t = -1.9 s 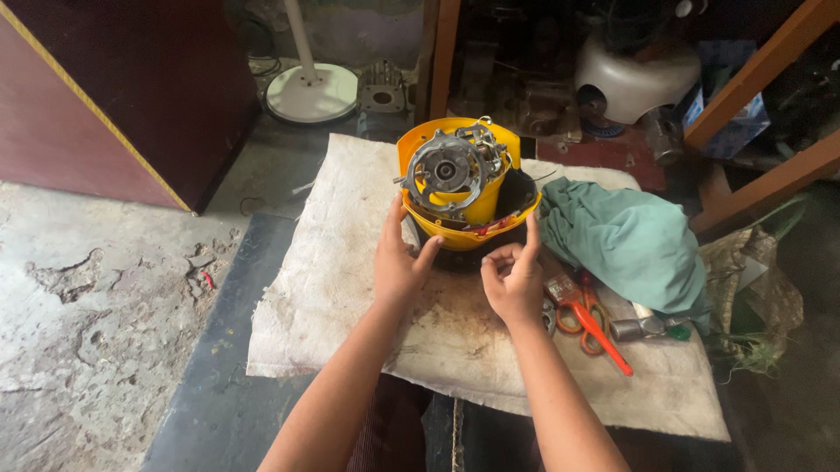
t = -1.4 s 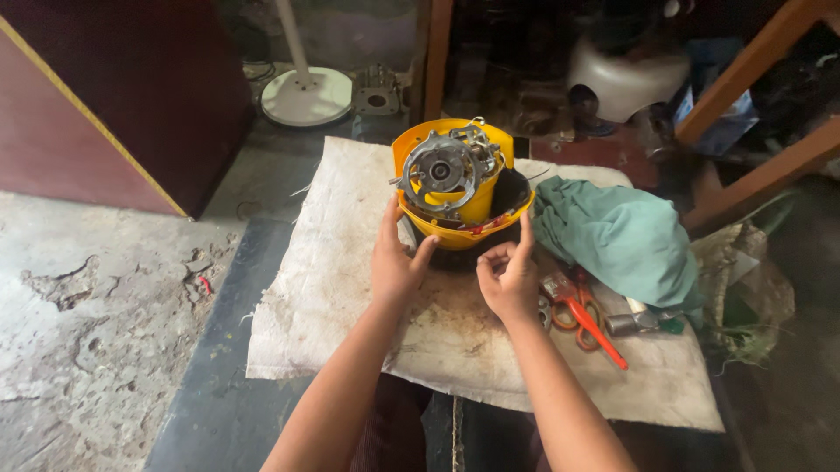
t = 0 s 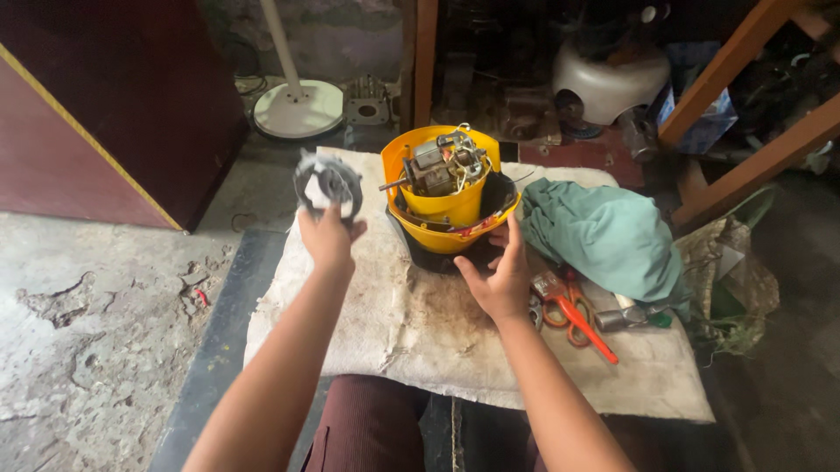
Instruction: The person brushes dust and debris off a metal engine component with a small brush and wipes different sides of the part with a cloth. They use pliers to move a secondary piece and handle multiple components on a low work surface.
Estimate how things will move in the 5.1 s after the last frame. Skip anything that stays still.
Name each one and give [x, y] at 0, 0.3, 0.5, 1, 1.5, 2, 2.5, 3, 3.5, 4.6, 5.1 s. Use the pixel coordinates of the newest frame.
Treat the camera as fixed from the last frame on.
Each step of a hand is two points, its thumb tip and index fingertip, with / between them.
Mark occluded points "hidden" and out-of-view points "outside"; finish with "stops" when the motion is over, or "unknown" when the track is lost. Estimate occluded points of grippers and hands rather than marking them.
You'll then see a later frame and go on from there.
round grey metal motor end cover: [328, 186] [360, 219] [361, 224] [380, 246] [391, 252] [458, 261] [477, 260] stops
paintbrush with orange handle: [567, 305] [567, 305] [567, 305] [567, 305] [567, 305] [553, 296] [549, 258] [543, 276] [516, 282] stops
left hand: [337, 201]/[325, 204] [354, 231]/[345, 238] [356, 236]/[347, 244] [367, 244]/[360, 254] [383, 257]/[375, 243] [450, 272]/[439, 253] [458, 265]/[449, 244] [451, 265]/[454, 252] stops
right hand: [456, 260]/[513, 211] [442, 275]/[507, 214] [442, 271]/[502, 214] [457, 261]/[506, 215] [517, 295]/[525, 264] [572, 332]/[575, 300] [553, 256]/[573, 242] [534, 278]/[534, 268] [503, 282]/[504, 267] [505, 277]/[505, 272] [508, 286]/[505, 281]

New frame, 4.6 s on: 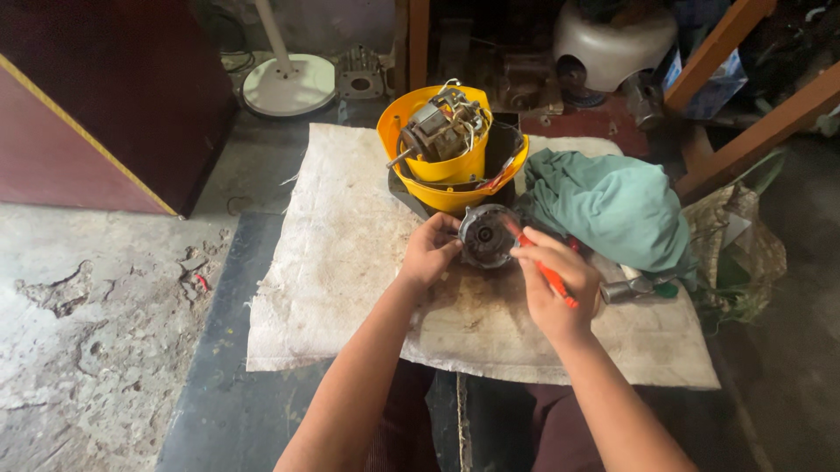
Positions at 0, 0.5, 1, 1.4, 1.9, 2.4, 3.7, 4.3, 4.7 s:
paintbrush with orange handle: [537, 256] [537, 260] [527, 257] [530, 250] [541, 243] [533, 241] [522, 256] [520, 262] [516, 263]
right hand: [522, 254]/[522, 248] [523, 262]/[521, 258] [511, 264]/[510, 258] [518, 245]/[521, 242] [533, 236]/[537, 232] [519, 239]/[521, 236] [507, 256]/[510, 253] [504, 263]/[507, 261] [502, 265]/[502, 263]

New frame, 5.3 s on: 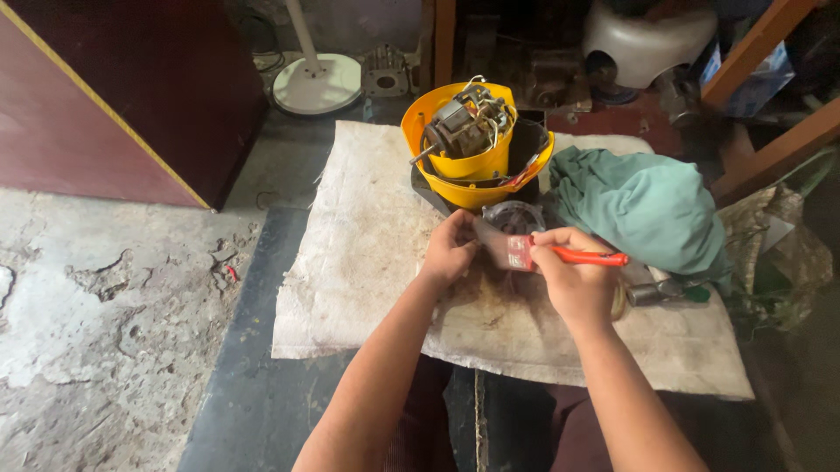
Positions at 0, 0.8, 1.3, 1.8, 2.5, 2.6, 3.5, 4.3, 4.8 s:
paintbrush with orange handle: [547, 253] [551, 230] [522, 213] [574, 191] [602, 233] [571, 238] [534, 253] [557, 245] [549, 244]
right hand: [538, 245]/[539, 240] [538, 231]/[538, 225] [530, 226]/[506, 222] [562, 198]/[563, 189] [588, 228]/[593, 221] [560, 236]/[562, 232] [525, 256]/[517, 251] [543, 245]/[544, 242] [536, 245]/[541, 232]

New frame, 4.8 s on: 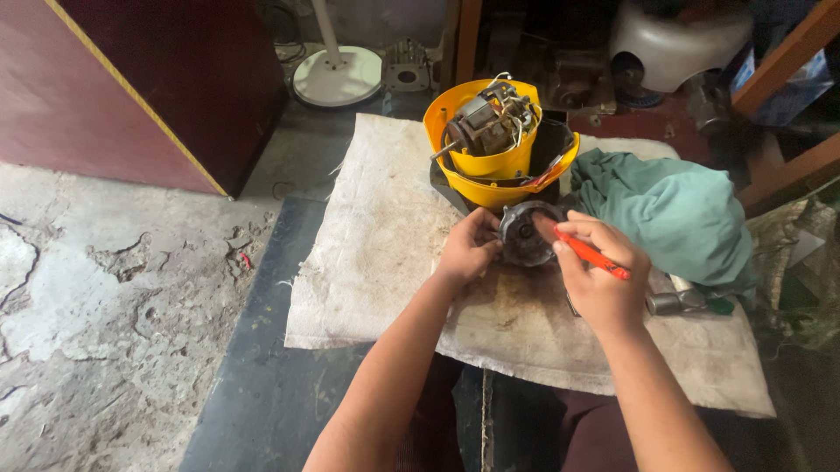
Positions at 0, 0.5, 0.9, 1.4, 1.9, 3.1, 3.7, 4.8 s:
paintbrush with orange handle: [575, 244] [573, 248] [569, 257] [555, 261] [568, 261] [586, 228] [593, 239] [653, 237]
left hand: [499, 244]/[499, 229] [500, 244]/[498, 229] [499, 243]/[499, 228] [501, 246]/[496, 229] [501, 246]/[497, 229] [499, 246]/[497, 230] [506, 246]/[507, 225] [520, 239]/[510, 230]
right hand: [561, 244]/[568, 231] [553, 243]/[556, 236] [547, 251]/[546, 246] [546, 263]/[540, 256] [546, 257]/[545, 251] [569, 219]/[570, 219] [566, 226]/[579, 216] [648, 226]/[652, 211]

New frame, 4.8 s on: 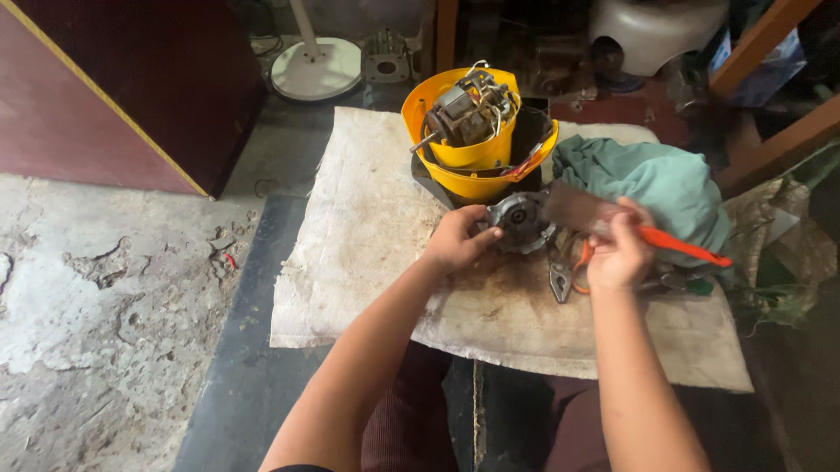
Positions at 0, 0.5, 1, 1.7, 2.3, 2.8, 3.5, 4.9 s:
paintbrush with orange handle: [627, 228] [641, 226] [654, 199] [578, 172] [579, 183] [606, 181] [610, 202] [573, 143]
left hand: [499, 234]/[488, 225] [507, 255]/[514, 238] [524, 264]/[536, 236] [515, 265]/[523, 244] [509, 264]/[523, 243] [507, 263]/[521, 243] [507, 265]/[527, 238] [424, 109]/[426, 97]
right hand: [622, 218]/[626, 202] [642, 212]/[644, 205] [629, 184]/[651, 170] [548, 182]/[562, 154] [546, 187]/[557, 167] [574, 186]/[583, 169] [593, 195]/[601, 191] [541, 150]/[574, 123]

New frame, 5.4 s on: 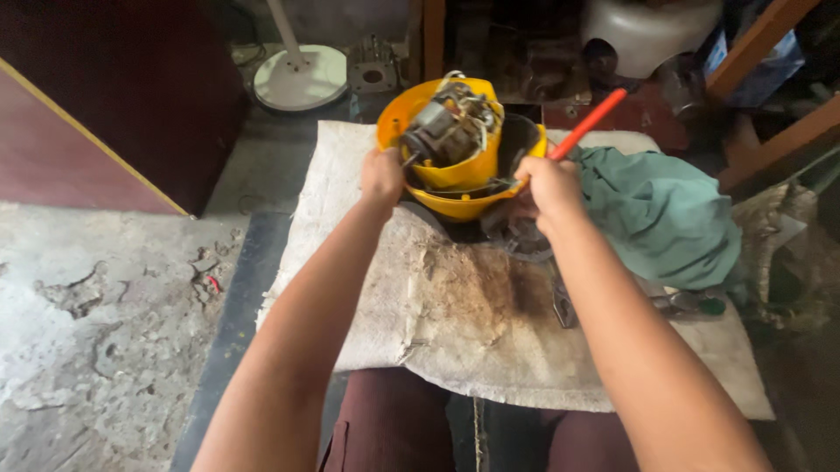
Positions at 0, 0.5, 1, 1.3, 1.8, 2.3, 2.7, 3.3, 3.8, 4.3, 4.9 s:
round grey metal motor end cover: [525, 233] [525, 233] [525, 233] [480, 218] [507, 205] [516, 223] [514, 229] [518, 223] [518, 220] [515, 221] [505, 222]
paintbrush with orange handle: [556, 155] [471, 119] [578, 137] [511, 203] [583, 169] [633, 172] [561, 171] [578, 164] [590, 175] [558, 191] [569, 211]
yellow mixer housing with motor: [461, 152] [381, 144] [394, 148] [399, 154] stops
left hand: [389, 154]/[401, 161] [323, 163]/[333, 156] [326, 164]/[318, 156] [422, 233]/[405, 215] [511, 216]/[504, 201] [502, 241]/[491, 208] [514, 260]/[490, 206] [506, 252]/[491, 201] [508, 251]/[492, 203] [501, 247]/[489, 200] [490, 243]/[480, 198]
right hand: [520, 171]/[523, 166] [446, 132]/[437, 113] [549, 130]/[548, 120] [487, 232]/[504, 186] [566, 161]/[555, 167] [635, 148]/[631, 144] [547, 172]/[548, 166] [552, 159]/[554, 156] [566, 172]/[572, 168] [541, 198]/[543, 189] [562, 256]/[551, 232]

